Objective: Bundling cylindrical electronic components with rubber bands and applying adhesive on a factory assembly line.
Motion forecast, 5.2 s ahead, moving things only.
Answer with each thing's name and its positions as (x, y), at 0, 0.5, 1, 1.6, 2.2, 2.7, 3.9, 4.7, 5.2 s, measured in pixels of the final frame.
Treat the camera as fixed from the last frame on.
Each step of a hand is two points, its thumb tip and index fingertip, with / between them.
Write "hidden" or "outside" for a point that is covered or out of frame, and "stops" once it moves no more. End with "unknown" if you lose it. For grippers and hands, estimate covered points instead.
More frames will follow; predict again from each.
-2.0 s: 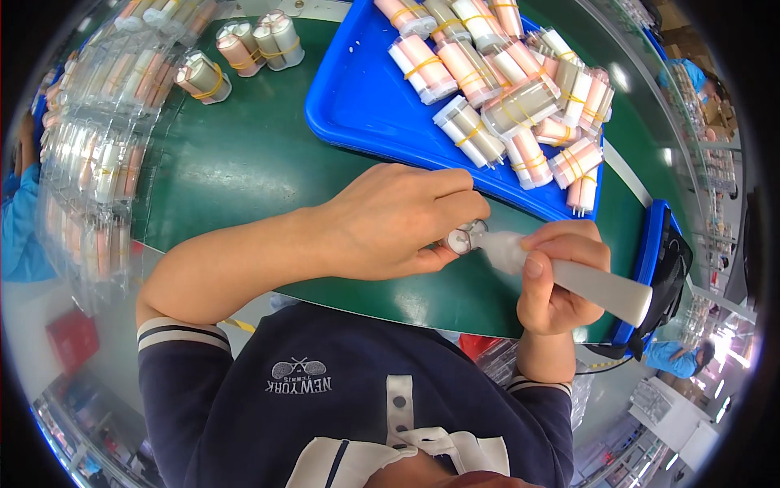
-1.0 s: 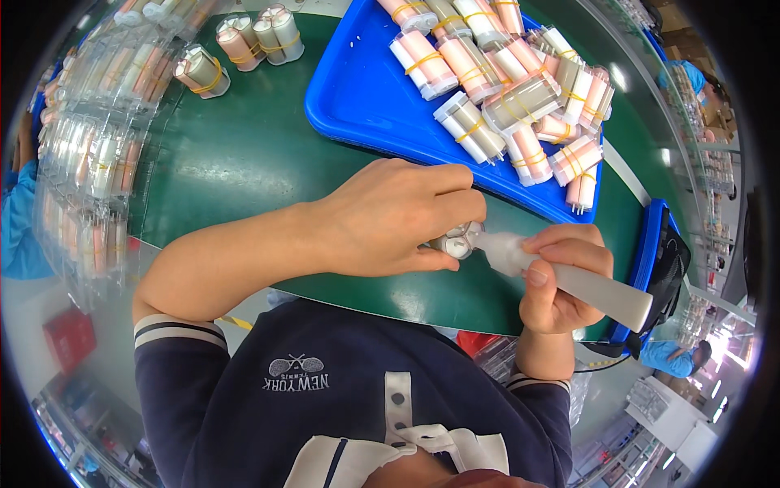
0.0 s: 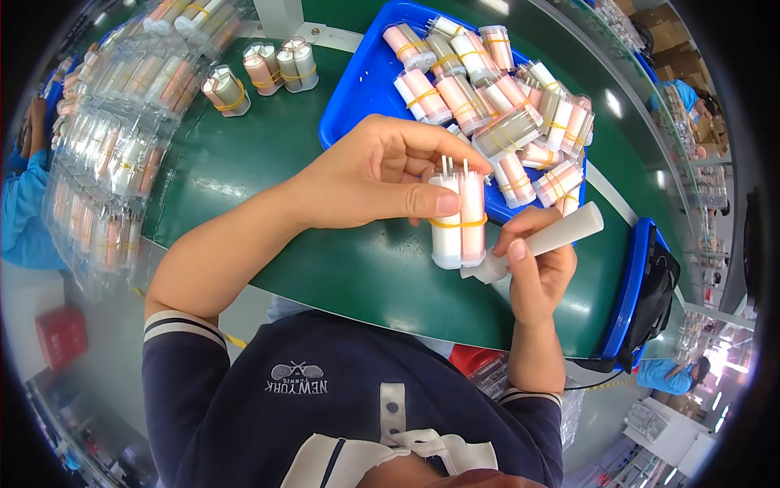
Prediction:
white glue bottle: (536, 243) (524, 249) (518, 237) (573, 238) (548, 286) (542, 279) (517, 246) (505, 241) (594, 216)
rubber-banded bundle of cylinders: (458, 217) (463, 215) (475, 214) (442, 251) (457, 262) (457, 264) (467, 213) (262, 114) (256, 106)
left hand: (462, 209)/(485, 169) (459, 213)/(495, 171) (456, 223)/(481, 177) (441, 264)/(474, 237) (445, 272)/(481, 239) (445, 273)/(482, 239) (470, 206)/(469, 162) (266, 116)/(262, 86) (404, 76)/(383, 61)
right hand: (509, 240)/(511, 224) (474, 270)/(499, 225) (504, 252)/(497, 202) (580, 235)/(566, 214) (515, 284)/(538, 266) (503, 269)/(527, 259) (462, 258)/(495, 211) (535, 205)/(477, 208) (618, 193)/(583, 184)

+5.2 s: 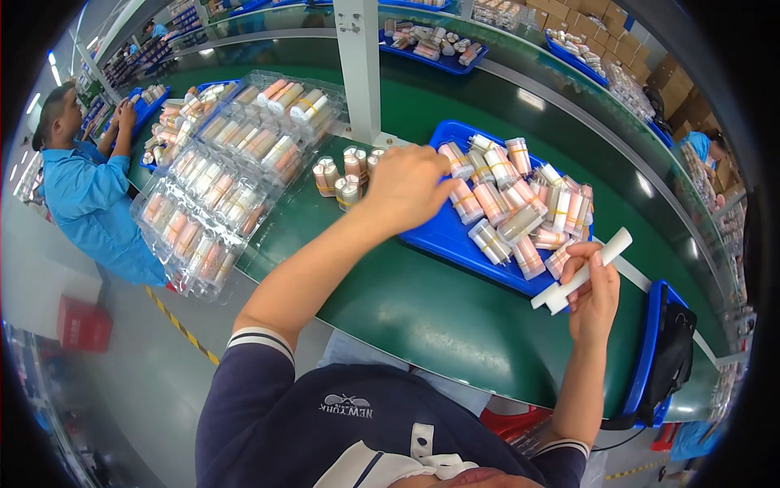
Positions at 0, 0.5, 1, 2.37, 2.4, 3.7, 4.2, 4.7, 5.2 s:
white glue bottle: (583, 272) (616, 267) (569, 303) (549, 312) (548, 312) (543, 320) (538, 324) (549, 297) (524, 301)
rubber-banded bundle of cylinders: (463, 201) (481, 203) (488, 303) (484, 309) (484, 309) (482, 319) (481, 318) (485, 296) (485, 276)
left hand: (452, 185)/(438, 173) (482, 219)/(476, 178) (480, 315)/(501, 288) (481, 319)/(495, 291) (481, 319)/(495, 291) (472, 325)/(490, 301) (471, 327)/(490, 301) (487, 303)/(508, 257) (486, 263)/(503, 242)
right hand: (598, 251)/(573, 251) (621, 262)/(613, 251) (569, 298)/(564, 290) (537, 310)/(541, 307) (533, 311)/(539, 307) (521, 323)/(536, 312) (505, 320)/(521, 309) (545, 288)/(533, 288) (505, 305)/(504, 291)

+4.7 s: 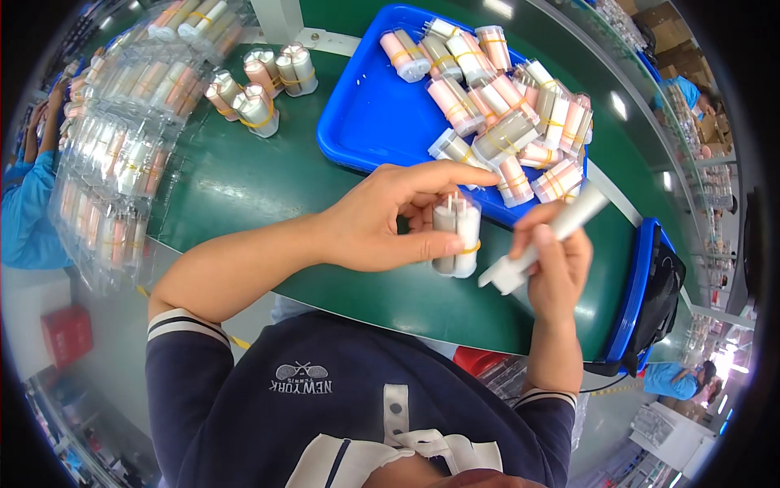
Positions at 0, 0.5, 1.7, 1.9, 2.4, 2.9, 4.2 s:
white glue bottle: (545, 239) (510, 242) (498, 243) (503, 237) (527, 240) (584, 217) (556, 258)
rubber-banded bundle of cylinders: (456, 234) (455, 210) (221, 143) stops
rubber-banded bundle of cylinders: (405, 55) (405, 55) (405, 55) (405, 55) (408, 54) (464, 231) (462, 239)
left hand: (458, 248)/(488, 179) (457, 196)/(480, 158) (238, 148)/(203, 122) (235, 120)/(198, 97) (425, 59)/(401, 29) (462, 262)/(498, 227) (452, 255)/(484, 221)
right hand: (540, 227)/(523, 224) (485, 247)/(481, 224) (516, 210)/(467, 208) (523, 205)/(471, 204) (551, 213)/(505, 202) (589, 199)/(600, 175) (540, 255)/(563, 242)

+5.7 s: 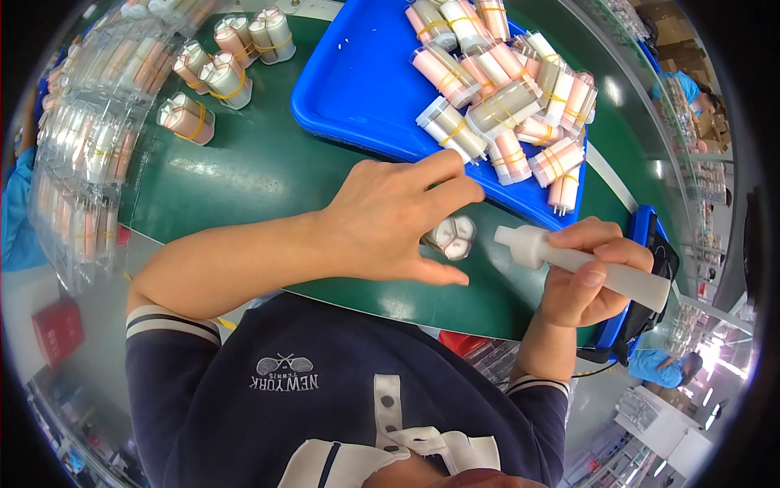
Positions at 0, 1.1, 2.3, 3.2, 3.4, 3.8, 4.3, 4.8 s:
white glue bottle: (583, 265) (603, 266) (527, 235) (530, 240) (538, 238) (537, 241) (541, 226) (545, 211)
rubber-banded bundle of cylinders: (450, 237) (456, 221) (474, 183) (474, 170) outside outside (262, 5) (262, 5)
rubber-banded bundle of cylinders: (505, 109) (505, 109) (505, 109) (505, 109) (505, 109) (505, 109) (508, 96) (511, 83)
left hand: (441, 245)/(466, 202) (467, 231)/(488, 182) (456, 228)/(499, 153) (447, 177)/(479, 134) outside (298, 8)/outside (649, 228)/(666, 160) (522, 116)/(503, 70)
right hand: (584, 265)/(597, 242) (631, 254)/(622, 244) (487, 232)/(514, 182) (500, 221)/(521, 187) (510, 219)/(526, 191) (507, 220)/(526, 195) (511, 216)/(530, 195) (527, 193)/(532, 191)

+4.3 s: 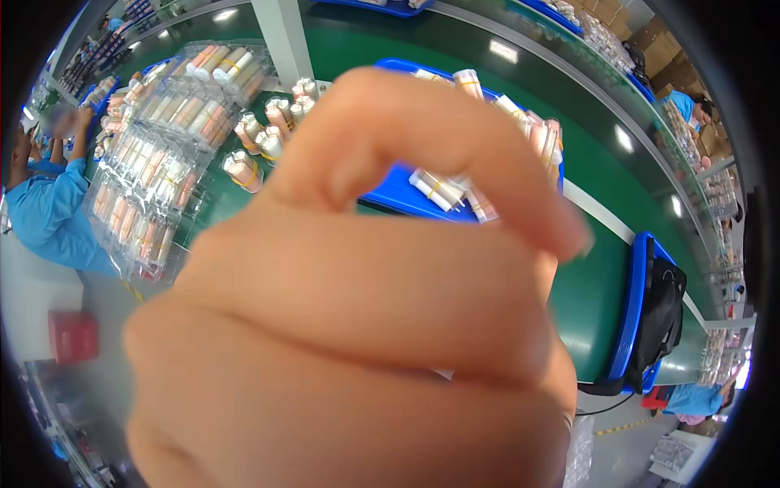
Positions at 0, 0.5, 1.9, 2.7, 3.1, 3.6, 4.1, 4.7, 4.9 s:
white glue bottle: (512, 252) (515, 241) (545, 202) (487, 247) (488, 242) (505, 254) (492, 259) (512, 257) (493, 267)
rubber-banded bundle of cylinders: (475, 155) (477, 144) (410, 234) (412, 243) (412, 243) (418, 251) stops
left hand: (515, 190)/(509, 144) (489, 169)/(474, 135) (415, 253)/(432, 213) (423, 266)/(435, 235) (422, 266)/(436, 232) (418, 274)/(433, 237) (418, 276)/(424, 244) (426, 282)/(439, 225) (426, 278)/(431, 241)
right hand: (482, 244)/(495, 226) (497, 227)/(503, 226) (562, 186)/(544, 178) (463, 248)/(481, 240) (456, 240)/(469, 234) (493, 249)/(503, 247) (468, 254)/(486, 253) (506, 254)/(511, 247) (474, 264)/(489, 257)

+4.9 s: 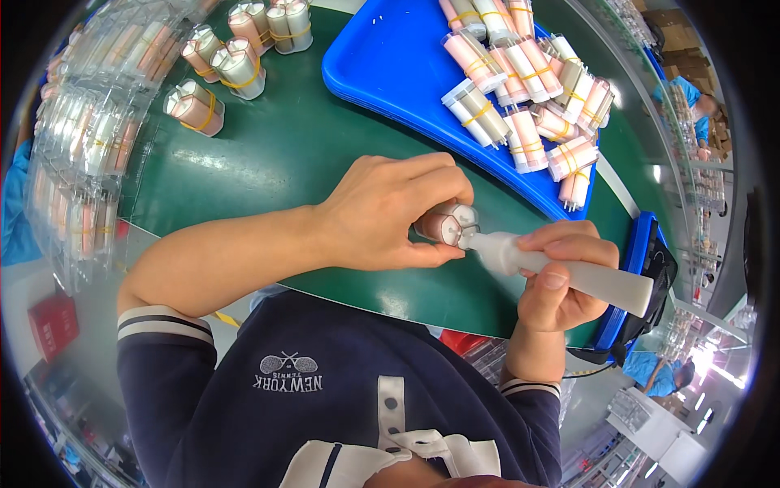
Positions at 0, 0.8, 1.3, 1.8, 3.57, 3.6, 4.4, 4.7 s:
white glue bottle: (558, 270) (608, 252) (483, 219) (471, 230) (594, 215) (591, 214) (571, 243) (568, 238)
rubber-banded bundle of cylinders: (448, 224) (446, 185) (446, 186) (438, 191) (300, 74) stops
rubber-banded bundle of cylinders: (475, 113) (475, 113) (475, 113) (475, 113) (466, 208) (461, 207) (460, 216) (461, 215)
left hand: (450, 249)/(465, 206) (458, 167)/(472, 136) (466, 161)/(466, 119) (464, 161)/(430, 151) (445, 225)/(471, 186) (443, 227)/(470, 182) (445, 231)/(482, 200) (449, 232)/(482, 202)
right hand: (537, 263)/(550, 253) (631, 241)/(613, 227) (439, 231)/(462, 194) (471, 202)/(440, 203) (613, 203)/(594, 185) (605, 202)/(587, 184) (542, 230)/(563, 225) (534, 224)/(555, 223)

